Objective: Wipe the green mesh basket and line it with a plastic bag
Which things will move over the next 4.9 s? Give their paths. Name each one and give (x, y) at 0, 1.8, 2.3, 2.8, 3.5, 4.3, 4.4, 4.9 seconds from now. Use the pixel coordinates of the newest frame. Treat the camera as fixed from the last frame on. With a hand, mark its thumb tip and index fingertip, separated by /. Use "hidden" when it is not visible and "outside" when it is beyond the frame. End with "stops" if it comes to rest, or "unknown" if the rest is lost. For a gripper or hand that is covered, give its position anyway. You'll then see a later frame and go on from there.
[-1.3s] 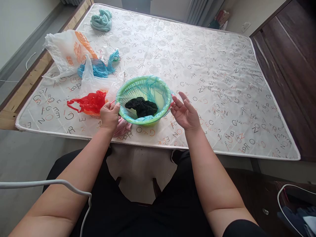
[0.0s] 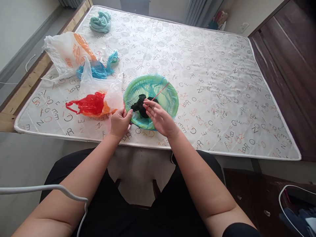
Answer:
green mesh basket: (151, 102) (152, 114) (151, 120) (150, 131) (149, 131) (147, 129) (148, 129) (150, 122)
blue plastic bag with red drawstring: (152, 101) (152, 115) (151, 121) (150, 131) (149, 132) (147, 128) (148, 128) (152, 124)
left hand: (132, 111)/(124, 119) (129, 109)/(130, 111) (124, 108)/(124, 109) (133, 113)/(131, 115) (126, 104)/(132, 107) (131, 108)/(122, 112) (133, 110)/(123, 114) (128, 106)/(121, 105)
right hand: (153, 105)/(145, 99) (178, 102)/(178, 104) (176, 106)/(178, 106) (169, 109)/(168, 109) (165, 112)/(167, 112) (165, 106)/(167, 107) (162, 106)/(164, 108) (175, 100)/(176, 100)

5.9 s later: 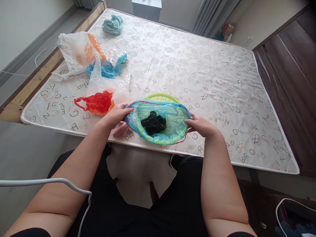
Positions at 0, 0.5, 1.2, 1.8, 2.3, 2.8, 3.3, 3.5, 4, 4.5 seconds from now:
blue plastic bag with red drawstring: (159, 122) (160, 115) (162, 120) (168, 122) (171, 126) (166, 124) (177, 131) (176, 129) (175, 126) (167, 136)
left hand: (136, 109)/(134, 110) (129, 100)/(125, 98) (135, 114)/(131, 109) (137, 117)/(136, 113) (142, 121)/(142, 118) (137, 107)/(134, 109) (163, 87)/(176, 111) (140, 84)/(160, 97) (113, 80)/(115, 86) (151, 104)/(150, 111)
right hand: (183, 121)/(182, 114) (194, 104)/(195, 107) (197, 110)/(197, 114) (222, 102)/(224, 96) (236, 100)/(225, 88) (201, 104)/(196, 96) (139, 128)/(140, 112) (149, 127)/(149, 119) (284, 106)/(250, 95) (183, 120)/(179, 110)

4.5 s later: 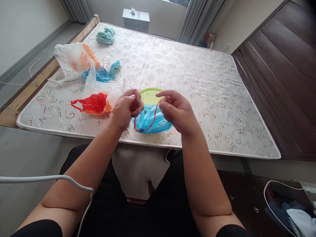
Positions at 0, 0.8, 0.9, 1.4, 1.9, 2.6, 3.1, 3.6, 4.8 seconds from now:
blue plastic bag with red drawstring: (152, 119) (156, 114) (158, 112) (154, 123) (154, 118) (153, 117) (143, 112) (154, 118) (152, 122)
left hand: (138, 94)/(137, 100) (158, 123)/(156, 124) (156, 118)/(153, 119) (140, 96)/(141, 116) (141, 93)/(145, 108) (158, 111)/(157, 107) (166, 124)/(160, 130) (155, 105)/(153, 112) (148, 105)/(147, 110)
right hand: (161, 102)/(159, 96) (211, 82)/(213, 81) (207, 81)/(207, 82) (145, 113)/(143, 102) (160, 94)/(160, 95) (181, 80)/(172, 91) (161, 96)/(153, 103) (160, 103)/(160, 104) (146, 106)/(142, 107)

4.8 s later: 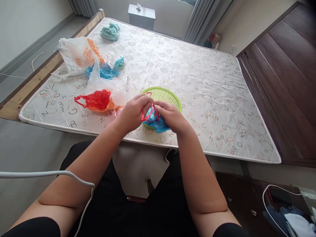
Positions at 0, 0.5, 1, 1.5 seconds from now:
blue plastic bag with red drawstring: (158, 122) (161, 117) (161, 113) (159, 110)
left hand: (155, 104)/(153, 109) (161, 112)/(158, 117) (151, 105)/(149, 111) (152, 107)/(151, 105)
right hand: (153, 105)/(148, 106) (184, 87)/(173, 91) (190, 92)/(191, 83) (168, 105)/(166, 104)

